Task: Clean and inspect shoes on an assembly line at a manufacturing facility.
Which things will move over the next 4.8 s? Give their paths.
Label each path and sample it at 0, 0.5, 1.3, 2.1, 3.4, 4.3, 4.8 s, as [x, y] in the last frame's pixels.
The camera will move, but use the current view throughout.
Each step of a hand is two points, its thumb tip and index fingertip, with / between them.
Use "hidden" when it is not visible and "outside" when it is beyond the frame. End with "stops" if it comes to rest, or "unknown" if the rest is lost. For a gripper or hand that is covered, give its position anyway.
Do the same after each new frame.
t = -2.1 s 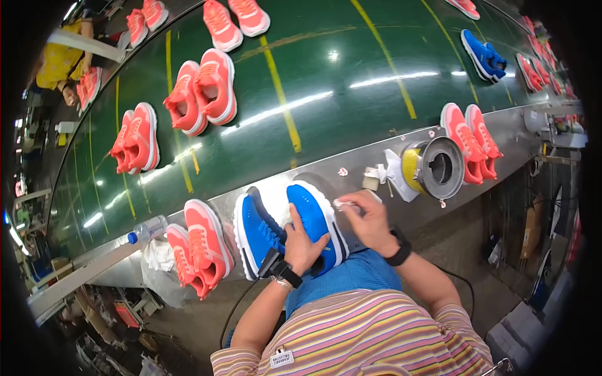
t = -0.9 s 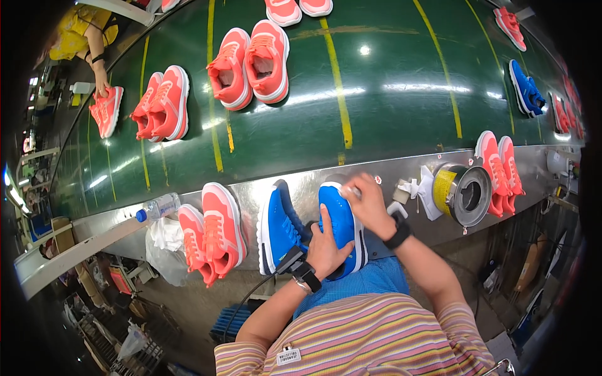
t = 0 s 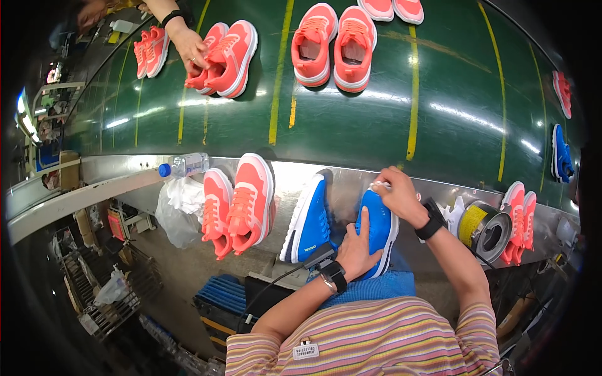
blue sneaker with white sole: [378, 228] [386, 213] [387, 213] [387, 213] [387, 213] [380, 208] [363, 231]
blue sneaker with white sole: [309, 219] [309, 219] [311, 211] [320, 210] [304, 227] [329, 205] [327, 207]
small white wiping cloth: [380, 186] [401, 207] [296, 224] [344, 257] [308, 266] [423, 207] [423, 207]
left hand: [378, 252]/[360, 207] [388, 234]/[367, 189] [294, 238]/[290, 218] [311, 224]/[320, 214] [286, 237]/[311, 244] [302, 214]/[324, 215] [316, 235]/[316, 213]
right hand: [378, 188]/[380, 185] [401, 215]/[402, 210] [301, 223]/[299, 223] [342, 262]/[345, 258] [305, 266]/[307, 264] [368, 238]/[406, 214] [353, 266]/[367, 250]

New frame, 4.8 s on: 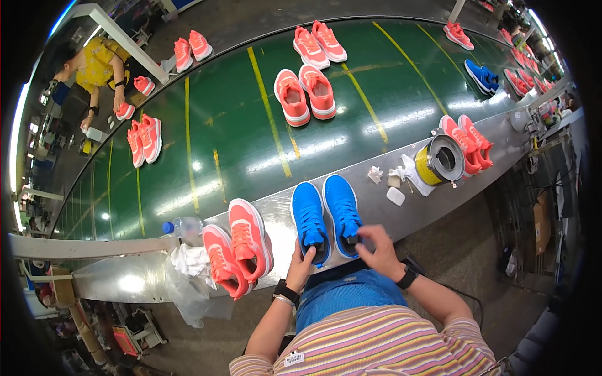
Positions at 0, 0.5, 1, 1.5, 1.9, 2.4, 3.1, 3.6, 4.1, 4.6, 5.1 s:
blue sneaker with white sole: [342, 214] [369, 178] [417, 77] [434, 80] stops
blue sneaker with white sole: [309, 222] [338, 176] [397, 85] [415, 82] stops
coral sneaker with white sole: [292, 98] [292, 98] [298, 91] [294, 115] [303, 218] [305, 234] [305, 239] [300, 248] [300, 238] stops
coral sneaker with white sole: [318, 91] [318, 91] [317, 99] [318, 126] [335, 217] [350, 225] [351, 227] [362, 230] [355, 222] [347, 223] [356, 217]
left hand: [312, 247]/[305, 236] [293, 226]/[290, 216] [317, 130]/[312, 106] [320, 155]/[311, 138] [333, 270]/[330, 252] [302, 256]/[300, 241] [296, 259]/[297, 246] [296, 268]/[290, 249] [300, 268]/[289, 243] [294, 248]/[283, 238] [276, 240]/[289, 240]
right hand: [355, 253]/[356, 229] [353, 195]/[352, 179] [406, 112]/[404, 102] [441, 133]/[439, 123] [342, 248]/[350, 219] [358, 239]/[353, 226] [365, 241]/[358, 231] [375, 240]/[369, 219] [374, 243]/[373, 212] [365, 222]/[362, 207] [367, 199]/[358, 206]

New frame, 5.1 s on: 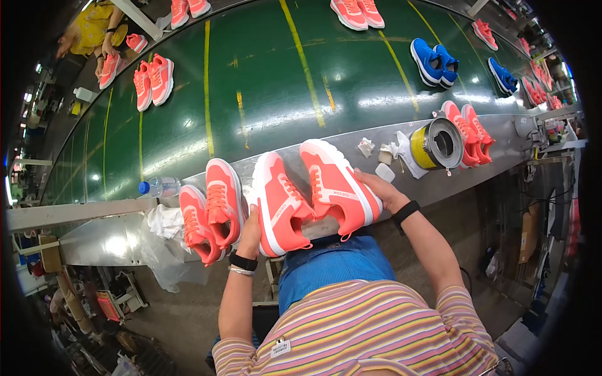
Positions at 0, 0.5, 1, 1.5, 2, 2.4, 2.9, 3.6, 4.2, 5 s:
coral sneaker with white sole: [278, 204] [276, 188] [288, 179] [290, 180] [355, 61] [364, 57] stops
coral sneaker with white sole: [339, 188] [342, 167] [326, 168] [330, 171] [380, 58] [390, 58] stops
coral sneaker with white sole: [198, 224] [198, 224] [198, 224] [198, 224] [199, 222] [205, 219] [278, 196] [280, 203] [276, 204] [253, 206]
coral sneaker with white sole: [224, 203] [224, 203] [224, 203] [224, 203] [224, 201] [228, 202] [315, 177] [330, 190] [331, 194] [321, 222]
left hand: [251, 204]/[267, 205] [249, 182]/[265, 175] [274, 186]/[289, 182] [285, 199]/[294, 193] [242, 252]/[225, 239] [251, 245]/[237, 243] [278, 230]/[259, 218] [275, 228]/[278, 219] [271, 226]/[270, 213] [306, 228]/[310, 224]
right hand: [353, 171]/[342, 177] [360, 149]/[343, 153] [347, 166]/[334, 166] [319, 228]/[315, 209] [373, 93]/[371, 70] [330, 169]/[326, 143] [321, 197]/[326, 179] [346, 206]/[336, 199] [343, 209]/[334, 202] [368, 156]/[370, 145]

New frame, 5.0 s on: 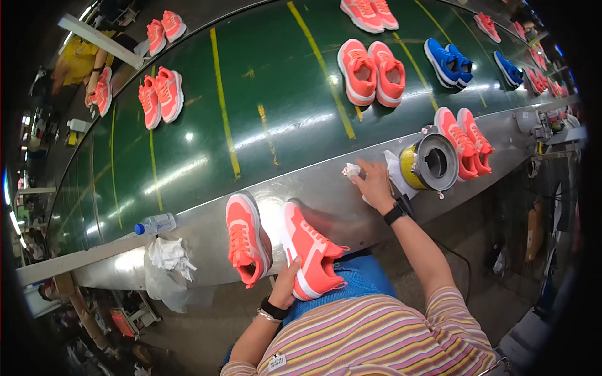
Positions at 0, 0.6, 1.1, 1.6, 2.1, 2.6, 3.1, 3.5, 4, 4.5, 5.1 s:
small white wiping cloth: [352, 170] [295, 223] [301, 231] [295, 206] [297, 231] [351, 186] [344, 190] stops
coral sneaker with white sole: [310, 252] [320, 253] [321, 253] [322, 252] [319, 254] [310, 225] [287, 225] [285, 220] [278, 213] [306, 217] [306, 226]
left hand: [297, 257]/[302, 250] [315, 259]/[308, 249] unknown
right hand: [358, 178]/[360, 166] [301, 224]/[304, 223] [305, 225]/[309, 225] [299, 206]/[303, 205] [305, 238]/[302, 234] [354, 187]/[353, 179] [313, 236]/[310, 222] [307, 234]/[305, 220] [303, 262]/[307, 231] [329, 260]/[338, 235] [346, 263]/[350, 254]

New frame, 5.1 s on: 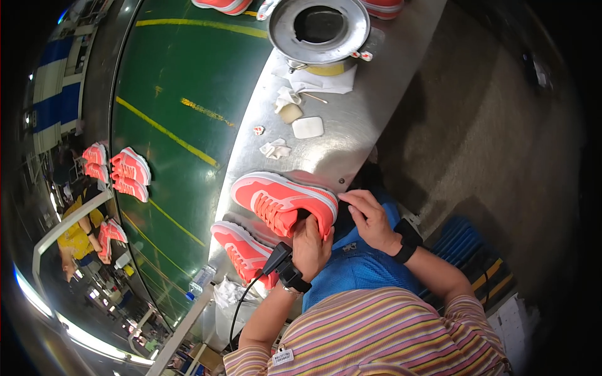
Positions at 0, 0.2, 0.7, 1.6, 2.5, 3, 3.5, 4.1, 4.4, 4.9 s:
small white wiping cloth: [276, 149] [276, 149] [276, 149] [276, 149] [276, 149] [276, 149] [276, 149] [276, 149] [276, 149] [264, 157]
coral sneaker with white sole: [244, 252] [244, 252] [244, 252] [244, 252] [244, 252] [241, 252] [235, 261] [240, 245] [258, 237] [266, 267]
coral sneaker with white sole: [285, 203] [284, 203] [285, 204] [285, 203] [290, 197] [261, 226] [254, 228] [247, 218] stops
left hand: [330, 231]/[318, 215] [328, 229]/[316, 214] [326, 227]/[313, 212] [329, 228]/[316, 211] [268, 272]/[248, 270] [263, 255]/[266, 248] [261, 261]/[248, 251] [280, 247]/[245, 250] [266, 240]/[259, 232] [267, 264]/[282, 252]
right hand: [347, 213]/[343, 203] [341, 216]/[334, 203] [340, 221]/[334, 210] [353, 225]/[343, 202] [325, 198]/[306, 172] [293, 229]/[279, 216] [283, 231]/[273, 211] [290, 223]/[258, 205] [290, 186]/[276, 174] [259, 163]/[255, 159]

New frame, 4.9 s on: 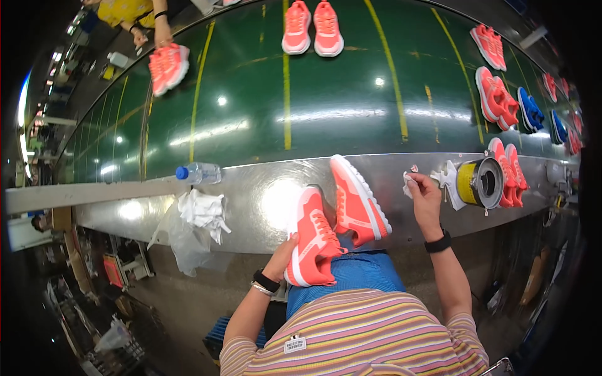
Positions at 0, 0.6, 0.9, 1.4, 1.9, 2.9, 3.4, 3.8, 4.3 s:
small white wiping cloth: [409, 183] [308, 201] [305, 215] [412, 188] [486, 187] [313, 208] [311, 212] [311, 211] [312, 205]
coral sneaker with white sole: [311, 237] [315, 246] [312, 245] [309, 244] [310, 240] [306, 249] stops
left hand: [296, 233]/[309, 235] [311, 241]/[313, 232] [307, 241]/[312, 234] [293, 240]/[303, 237] [287, 233]/[298, 232] [301, 242]/[310, 237] [302, 244]/[309, 236] stops
right hand: [406, 182]/[404, 177] [311, 202]/[311, 204] [307, 211]/[306, 212] [416, 185]/[412, 182] [485, 186]/[486, 186] [308, 210]/[310, 206] stops

